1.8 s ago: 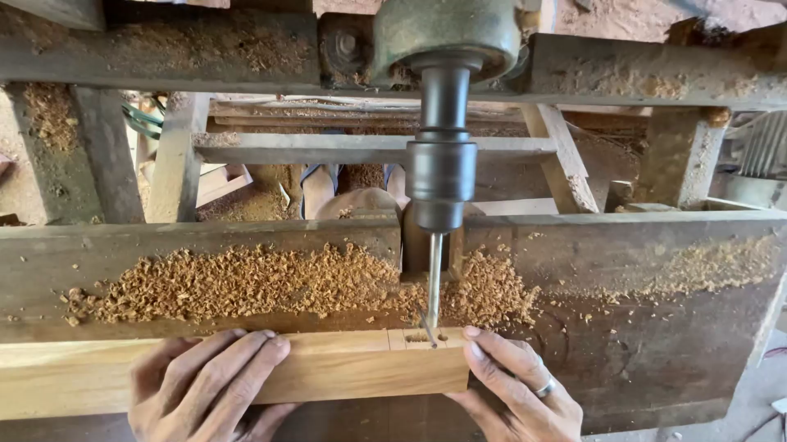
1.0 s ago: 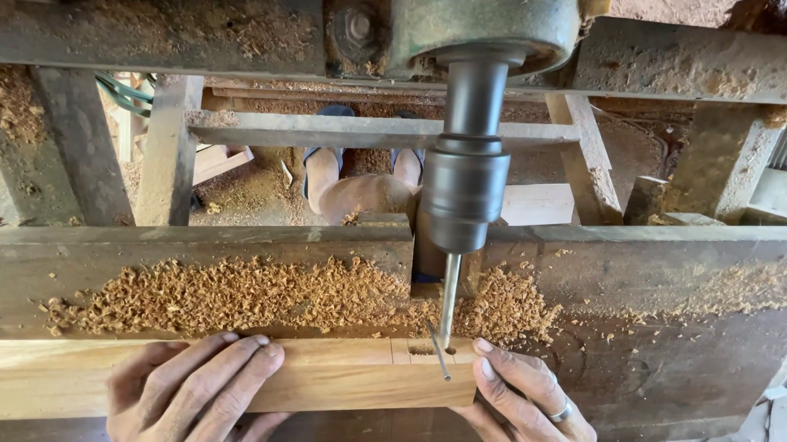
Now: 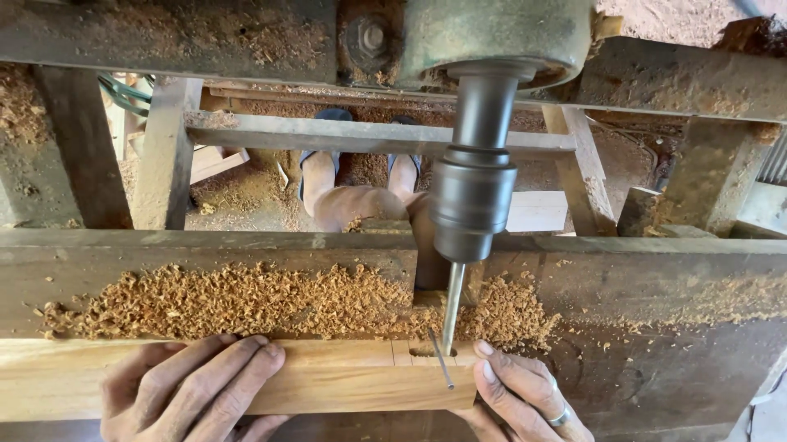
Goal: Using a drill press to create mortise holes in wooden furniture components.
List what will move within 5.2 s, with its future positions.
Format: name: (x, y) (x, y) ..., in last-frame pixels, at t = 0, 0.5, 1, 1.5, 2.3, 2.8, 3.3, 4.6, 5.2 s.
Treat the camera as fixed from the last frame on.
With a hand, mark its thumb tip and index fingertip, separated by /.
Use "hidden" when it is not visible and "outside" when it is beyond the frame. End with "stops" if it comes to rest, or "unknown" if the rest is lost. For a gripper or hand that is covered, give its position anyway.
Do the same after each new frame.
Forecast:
left hand: (289, 399)/(270, 347) (289, 399)/(269, 346) (289, 395)/(271, 344) (289, 395)/(271, 341) (298, 394)/(278, 342) (296, 394)/(276, 343) (295, 385)/(275, 342) (301, 386)/(276, 333) (300, 393)/(282, 338)

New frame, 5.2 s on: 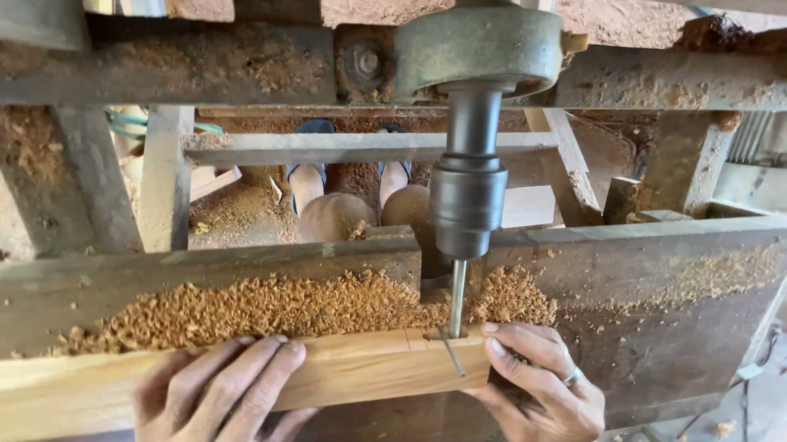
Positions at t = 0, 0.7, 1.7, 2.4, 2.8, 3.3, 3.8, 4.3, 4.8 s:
long pale wooden rail with mortise slots: (301, 374) (289, 380) outside outside outside (617, 417) (606, 364) (607, 351) (616, 367)
left hand: (309, 398)/(287, 345) (293, 398)/(269, 348) outside outside outside outside (437, 408)/(437, 406) (439, 401)/(440, 397) (438, 425)/(443, 411)
right hand: (460, 381)/(491, 346) (450, 393)/(484, 354) outside outside outside (582, 425)/(641, 370) (609, 385)/(651, 331) (619, 378)/(658, 320) (614, 380)/(663, 332)

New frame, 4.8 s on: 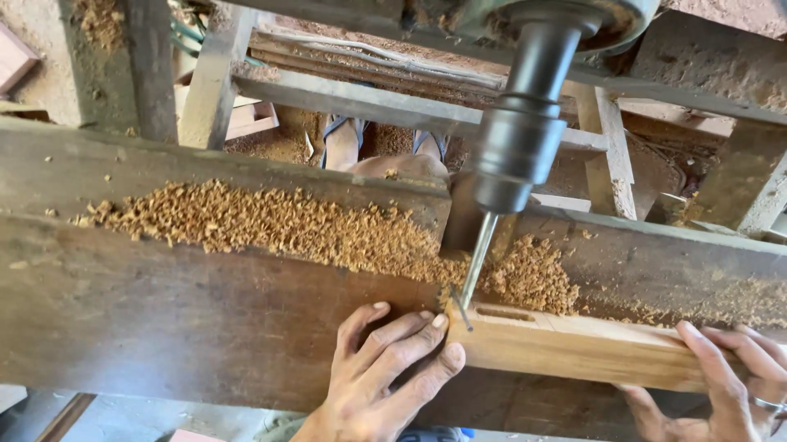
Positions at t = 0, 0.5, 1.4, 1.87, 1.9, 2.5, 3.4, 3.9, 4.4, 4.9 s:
long pale wooden rail with mortise slots: (633, 352) (654, 358) (648, 343) (654, 355) (655, 355) (656, 350) (654, 355) (656, 352) (659, 363) (633, 357)
left hand: (447, 363)/(457, 347) (445, 368)/(459, 347) (450, 350)/(464, 338) (448, 366)/(465, 342) (447, 367)/(465, 340) (451, 354)/(465, 336) (451, 364)/(464, 333) (452, 361)/(465, 329) (437, 371)/(462, 340) (438, 360)/(451, 342)
right hand: (621, 381)/(685, 340) (531, 381)/(595, 325) (533, 364)/(585, 317) (536, 369)/(589, 321) (537, 370)/(590, 322) (535, 365)/(585, 317) (537, 370)/(591, 317) (533, 365)/(590, 315) (530, 361)/(593, 315) (529, 372)/(580, 323)

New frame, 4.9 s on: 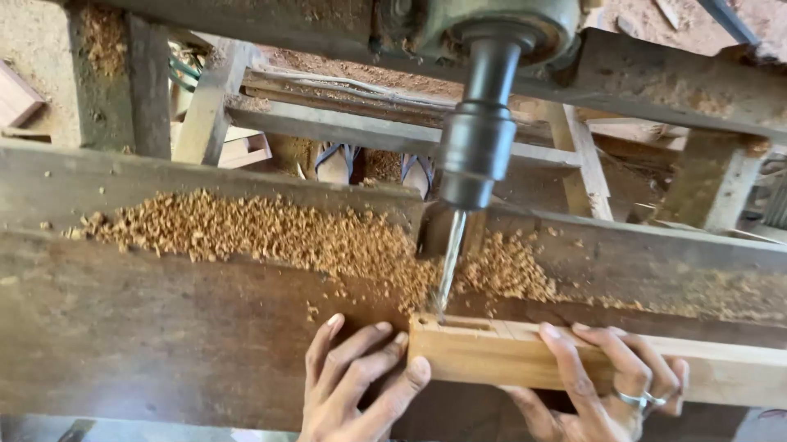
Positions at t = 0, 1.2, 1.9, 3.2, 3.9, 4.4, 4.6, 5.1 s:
long pale wooden rail with mortise slots: (603, 361) (598, 333) (593, 334) (597, 332) (598, 335) (597, 344) stops
left hand: (415, 374)/(426, 355) (429, 353)/(433, 344) (428, 349)/(432, 343) (428, 343)/(432, 337) (429, 346)/(430, 337) (425, 358)/(428, 352) (426, 355)/(430, 349) (427, 348)/(428, 344)
right hand: (506, 381)/(553, 330) (525, 375)/(559, 322) (522, 375)/(555, 319) (527, 374)/(559, 318) (508, 365)/(554, 313) (518, 383)/(555, 328) (521, 382)/(555, 327) (525, 383)/(559, 328)

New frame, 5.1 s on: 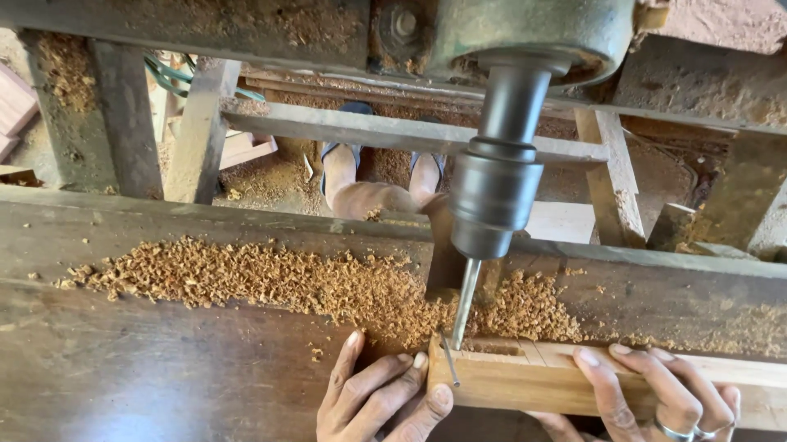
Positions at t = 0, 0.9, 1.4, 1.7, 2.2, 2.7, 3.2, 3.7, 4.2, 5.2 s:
long pale wooden rail with mortise slots: (630, 386) (629, 383) (632, 378) (637, 384) (631, 375) (624, 372) (603, 360) (630, 361) (634, 370) (641, 388)
left hand: (443, 387)/(445, 385) (445, 392)/(449, 390) (453, 386)/(454, 383) (453, 384)/(456, 385) (445, 384)/(450, 378) (428, 381)/(435, 370) (400, 378)/(409, 363) (444, 366)/(449, 365) (448, 377)/(452, 370) (418, 381)/(427, 370)
right hand: (547, 418)/(585, 361) (544, 417)/(582, 360) (545, 410)/(585, 352) (547, 412)/(587, 354) (539, 405)/(584, 350) (526, 398)/(569, 347) (506, 388)/(544, 340) (548, 398)/(587, 340) (541, 397)/(584, 339) (520, 403)/(574, 351)

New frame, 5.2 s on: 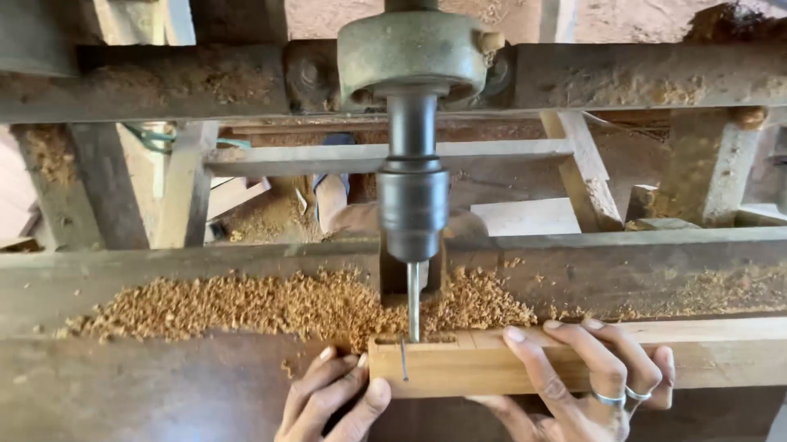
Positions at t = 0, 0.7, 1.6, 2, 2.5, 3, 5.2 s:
long pale wooden rail with mortise slots: (578, 360) (577, 363) outside outside outside outside (643, 305)
left hand: (381, 386)/(384, 373) (404, 397)/(402, 387) outside outside outside outside unknown
right hand: (474, 392)/(516, 335) (486, 404)/(527, 347) outside outside outside outside (591, 305)/(586, 305)

